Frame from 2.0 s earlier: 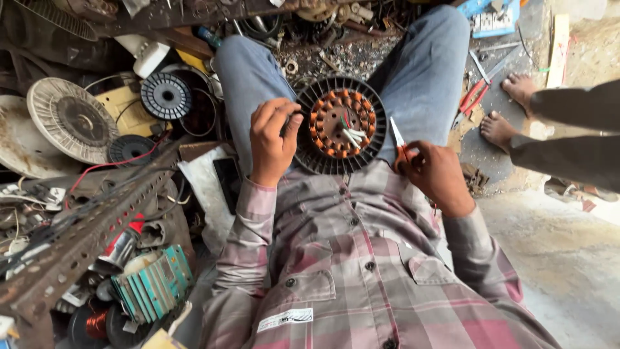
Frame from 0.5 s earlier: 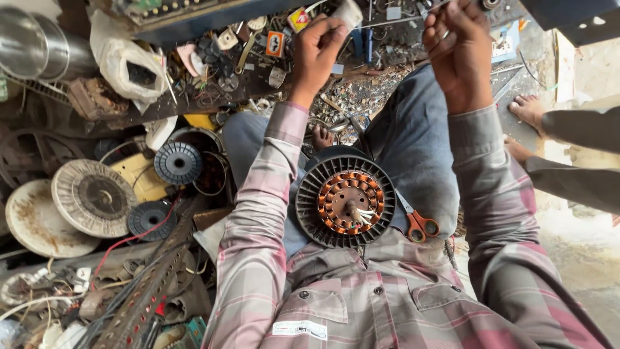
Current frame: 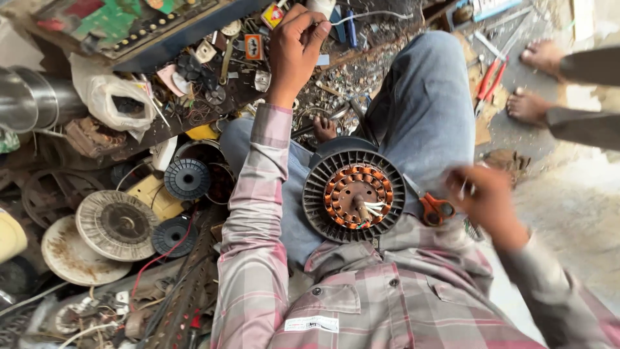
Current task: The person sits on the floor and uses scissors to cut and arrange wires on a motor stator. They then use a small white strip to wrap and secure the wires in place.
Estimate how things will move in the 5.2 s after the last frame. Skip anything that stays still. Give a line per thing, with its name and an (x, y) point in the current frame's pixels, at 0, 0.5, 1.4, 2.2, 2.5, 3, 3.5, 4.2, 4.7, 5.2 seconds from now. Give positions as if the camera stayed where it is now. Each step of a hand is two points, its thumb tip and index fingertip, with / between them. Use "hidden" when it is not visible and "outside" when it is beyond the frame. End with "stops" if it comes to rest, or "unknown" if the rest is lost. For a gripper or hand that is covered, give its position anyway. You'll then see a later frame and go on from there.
orange-handled scissors: (429, 205) (429, 198) outside (344, 41) (351, 27) (358, 29) (380, 0) (401, 2) (401, 2) hidden
small white thread spool: (321, 6) outside outside outside outside outside outside (322, 10) (322, 10) hidden
length of white tying string: (372, 14) (370, 21) (356, 4) hidden hidden hidden hidden hidden hidden (418, 196)
copper-wound motor stator on black reel: (356, 195) (356, 195) (356, 195) (356, 195) (356, 195) (356, 195) (356, 195) (356, 195) (356, 195) (345, 180)
left hand: (342, 4)/(333, 4) (333, 5)/(328, 6) outside outside outside outside outside (354, 169)/(353, 166) (385, 266)/(379, 272) (351, 198)/(339, 191)
right hand: (457, 172)/(454, 164) (439, 212)/(436, 191) outside (327, 47)/(321, 58) (341, 28)/(334, 47) (351, 21)/(349, 44) (366, 10)/(368, 11) (392, 115)/(378, 71) (427, 245)/(427, 246) (383, 164)/(385, 159)

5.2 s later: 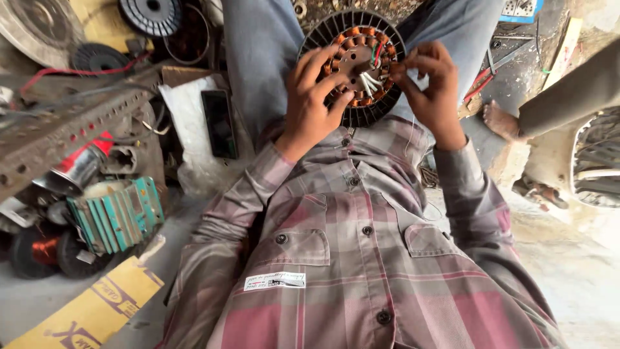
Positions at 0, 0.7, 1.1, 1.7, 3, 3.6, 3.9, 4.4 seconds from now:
length of white tying string: (411, 121) (396, 101) (351, 89) (358, 93) (379, 91) (380, 91) (379, 89) (376, 83)
left hand: (351, 92)/(344, 79) (359, 85)/(351, 81) (337, 86)/(336, 79) (314, 104)/(310, 104) (376, 102)/(380, 74) (382, 107)/(377, 97) (377, 101)/(372, 95) (337, 97)/(344, 109)
right hand: (394, 76)/(400, 70) (372, 79)/(373, 67) (402, 64)/(405, 54) (408, 119)/(409, 115) (381, 99)/(387, 91) (390, 96)/(390, 98) (388, 92)/(391, 94) (413, 55)/(417, 61)

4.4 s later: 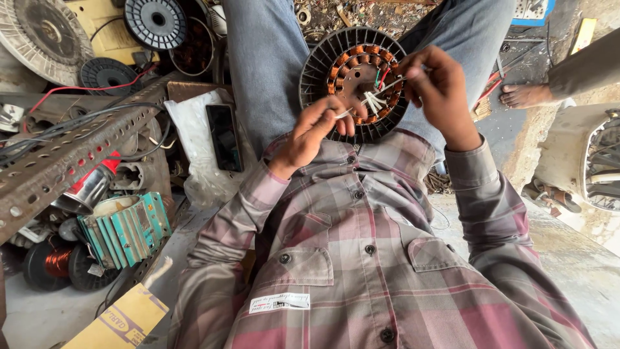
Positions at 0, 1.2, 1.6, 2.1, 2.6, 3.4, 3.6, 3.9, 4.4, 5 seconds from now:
length of white tying string: (373, 96) (373, 106) (381, 109) (384, 111) (384, 118) (383, 120) (384, 111) (385, 103) (392, 99) (395, 97)
left hand: (334, 111)/(342, 122) (344, 124)/(345, 127) (372, 116)/(372, 99) (375, 121)/(380, 101) (379, 126)/(379, 109) (377, 121)/(379, 113) (362, 123)/(370, 121) (356, 117)/(356, 125) (313, 122)/(324, 131) (377, 143)/(367, 83)
right hand: (410, 67)/(414, 72) (399, 69)/(408, 75) (387, 129)/(396, 125) (381, 121)/(398, 104) (390, 116)/(388, 117) (392, 108)/(389, 109) (402, 93)/(407, 88) (410, 75)/(421, 72) (423, 63)/(437, 75) (442, 79)/(448, 76)

